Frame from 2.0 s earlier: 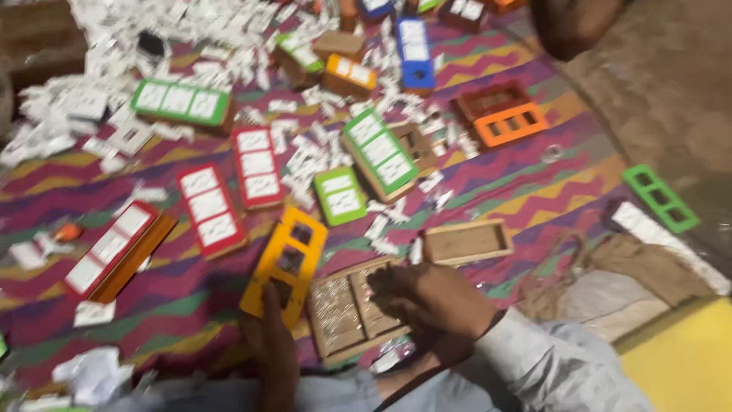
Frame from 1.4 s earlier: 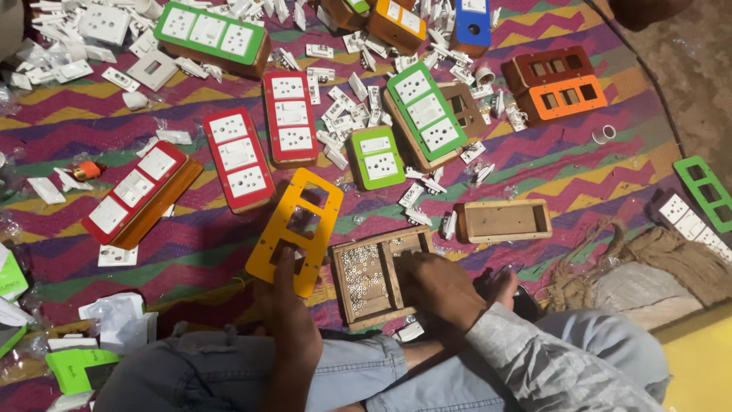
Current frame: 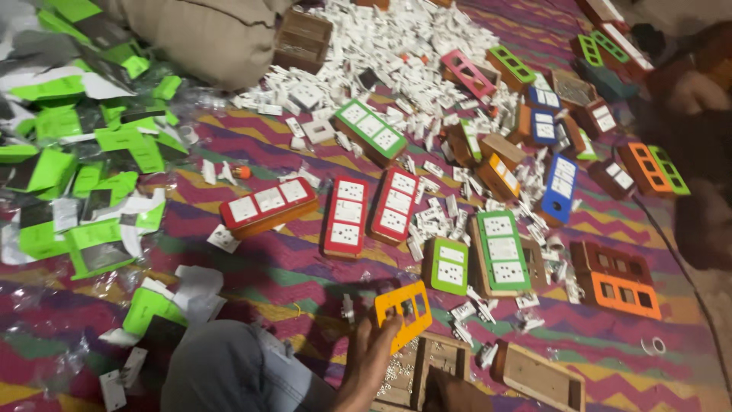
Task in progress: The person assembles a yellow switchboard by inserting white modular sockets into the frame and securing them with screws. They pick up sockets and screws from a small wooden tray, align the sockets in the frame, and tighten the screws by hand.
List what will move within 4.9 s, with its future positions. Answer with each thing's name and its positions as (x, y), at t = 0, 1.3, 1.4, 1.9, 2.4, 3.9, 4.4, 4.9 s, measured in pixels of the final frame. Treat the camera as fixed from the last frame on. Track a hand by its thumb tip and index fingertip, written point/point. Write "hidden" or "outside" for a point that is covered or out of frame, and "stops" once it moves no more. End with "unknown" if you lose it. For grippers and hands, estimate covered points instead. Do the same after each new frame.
yellow switchboard faceplate: (404, 315) (397, 315) (394, 316) (386, 319) (379, 317) (394, 325) (390, 321) (383, 311)
white switch module: (462, 333) (462, 333) (462, 333) (462, 333) (462, 333) hidden (454, 331) (473, 316)
left hand: (397, 314)/(393, 308) (389, 316)/(394, 317) (387, 318)/(392, 319) (376, 319)/(381, 315) (369, 319)/(374, 318) (369, 325)/(374, 324) (365, 321)/(369, 317) (367, 314)/(368, 309)
right hand: (428, 397)/(425, 370) (428, 399)/(426, 392) (426, 397)/(426, 391) (422, 401)/(422, 395) (426, 400)/(429, 385) (446, 341)/(458, 339) (450, 336)/(465, 328) (471, 335)/(493, 337)

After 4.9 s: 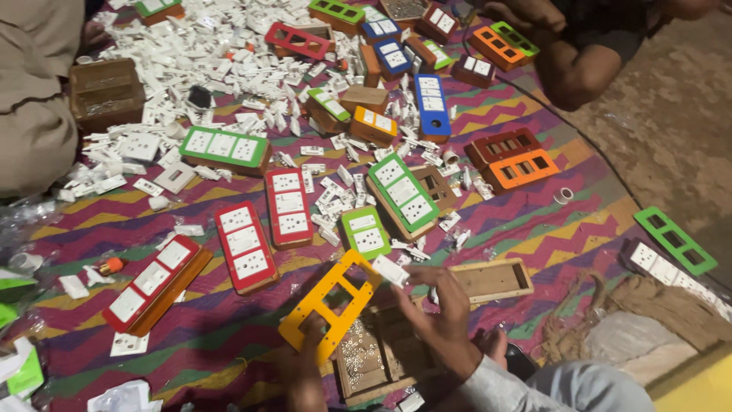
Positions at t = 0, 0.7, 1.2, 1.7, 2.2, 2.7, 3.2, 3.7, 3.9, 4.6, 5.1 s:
yellow switchboard faceplate: (331, 306) (342, 307) (360, 315) (361, 318) (359, 315) (361, 316) (356, 314) (358, 316) (362, 313) (373, 322) (383, 332)
white switch module: (390, 271) (383, 285) (373, 317) (369, 315) (366, 316) (361, 321) (353, 321) (356, 322) (360, 320) (373, 326) (384, 337)
left hand: (316, 319)/(317, 312) (336, 327)/(334, 313) (354, 334)/(351, 323) (364, 338)/(359, 330) (362, 337)/(359, 342) (365, 338)/(356, 341) (353, 337)/(344, 338) (356, 339)/(344, 338) (361, 337)/(349, 339) (372, 343)/(358, 343) (383, 355)/(371, 357)
right hand: (399, 287)/(415, 279) (391, 297)/(401, 281) (385, 309)/(387, 291) (376, 320)/(381, 301) (368, 328)/(377, 309) (376, 320)/(379, 308) (424, 335)/(422, 318) (409, 342)/(411, 336) (410, 343)/(413, 339) (453, 279)/(458, 275) (400, 337)/(400, 326)

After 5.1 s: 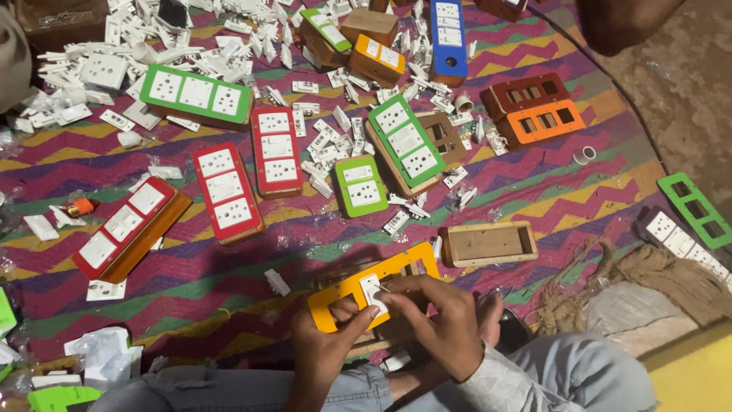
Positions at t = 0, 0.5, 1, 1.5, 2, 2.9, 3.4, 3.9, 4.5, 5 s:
yellow switchboard faceplate: (373, 288) (377, 293) (364, 308) (382, 303) (375, 283) (367, 275) (348, 270) (332, 274) (335, 274) (353, 281)
white switch module: (374, 294) (383, 299) (385, 300) (389, 309) (375, 288) (356, 286) (346, 280) (334, 276) (338, 278) (353, 284)
left hand: (371, 312)/(359, 313) (379, 316)/(363, 321) (383, 317)/(361, 310) (383, 322)/(363, 321) (364, 296)/(338, 286) (371, 307)/(351, 284) (343, 293)/(347, 284) (315, 284)/(340, 268) (329, 295)/(346, 275) (334, 287)/(357, 281)
right hand: (390, 298)/(391, 287) (391, 297)/(392, 289) (388, 301)/(403, 276) (391, 300)/(412, 270) (427, 251)/(418, 260) (425, 259)/(413, 261) (409, 301)/(392, 289) (413, 303)/(410, 290) (394, 299)/(396, 286) (391, 288)/(390, 277)

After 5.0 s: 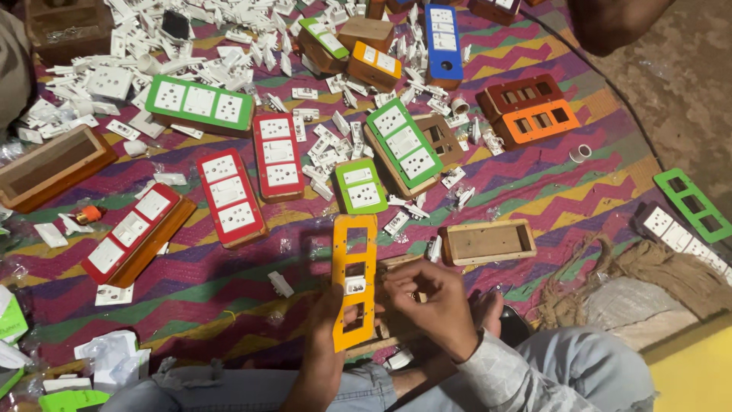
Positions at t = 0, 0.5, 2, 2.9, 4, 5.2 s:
left hand: (336, 288)/(358, 282) (336, 292)/(361, 290) (312, 290)/(345, 280) (312, 293)/(342, 282) stops
right hand: (392, 288)/(390, 277) (378, 296)/(377, 286) (365, 308)/(365, 287) (362, 312)/(373, 293) (362, 310)/(369, 291) (362, 310)/(368, 298)

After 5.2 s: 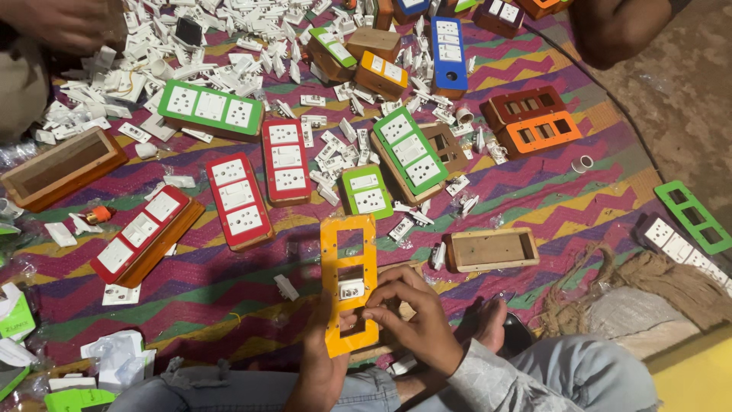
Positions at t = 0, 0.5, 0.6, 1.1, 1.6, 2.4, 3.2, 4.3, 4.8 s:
yellow switchboard faceplate: (349, 285) (351, 286) (351, 284) (364, 256) (346, 292) (331, 302) (338, 304) (349, 307) (347, 306)
white switch module: (351, 288) (352, 289) (352, 288) (362, 267) (358, 293) (340, 303) (350, 304) stops
left hand: (321, 299)/(345, 292) (322, 297)/(352, 289) (322, 290)/(350, 286) (350, 227)/(354, 219) (346, 283)/(350, 271) (335, 297)/(330, 286) (342, 295)/(341, 291) (357, 302)/(355, 293) (352, 299)/(351, 293)
right hand: (368, 314)/(374, 302) (367, 314)/(374, 290) (367, 313)/(375, 295) (363, 287)/(371, 265) (374, 305)/(369, 297) (406, 308)/(398, 296) (396, 323)/(398, 316) (375, 309)/(377, 302) (370, 315)/(371, 304)

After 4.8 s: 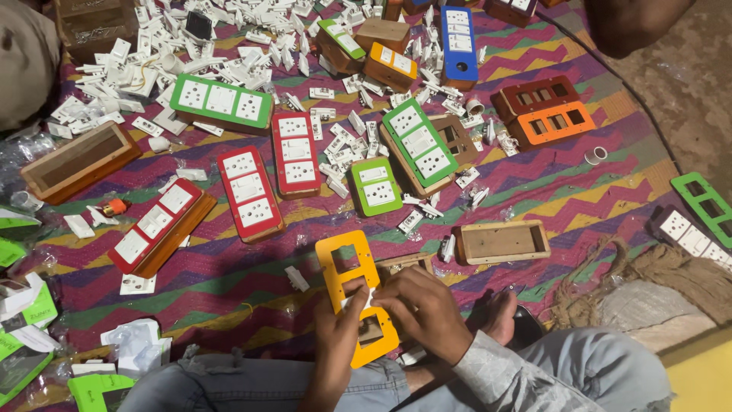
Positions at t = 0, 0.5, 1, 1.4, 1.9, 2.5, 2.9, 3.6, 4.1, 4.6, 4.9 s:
yellow switchboard faceplate: (357, 298) (343, 296) (345, 296) (346, 296) (342, 296) (335, 293) (336, 291) (354, 293) stops
white switch module: (359, 300) (352, 296) (353, 295) (355, 296) (353, 296) (345, 292) (345, 290) (358, 295) (361, 298) stops
left hand: (361, 291)/(361, 285) (347, 285)/(347, 280) (348, 286)/(346, 281) (351, 288)/(351, 285) (349, 287)/(349, 283) (340, 285)/(339, 278) (340, 284)/(338, 277) (362, 288)/(364, 281) stops
right hand: (380, 306)/(381, 295) (370, 311)/(371, 299) (368, 313)/(372, 300) (369, 316)/(377, 304) (367, 316)/(372, 298) (368, 319)/(366, 296) (368, 318)/(364, 295) (372, 300)/(372, 303) (373, 301)/(359, 295) (376, 296)/(363, 299) (375, 302)/(359, 297)

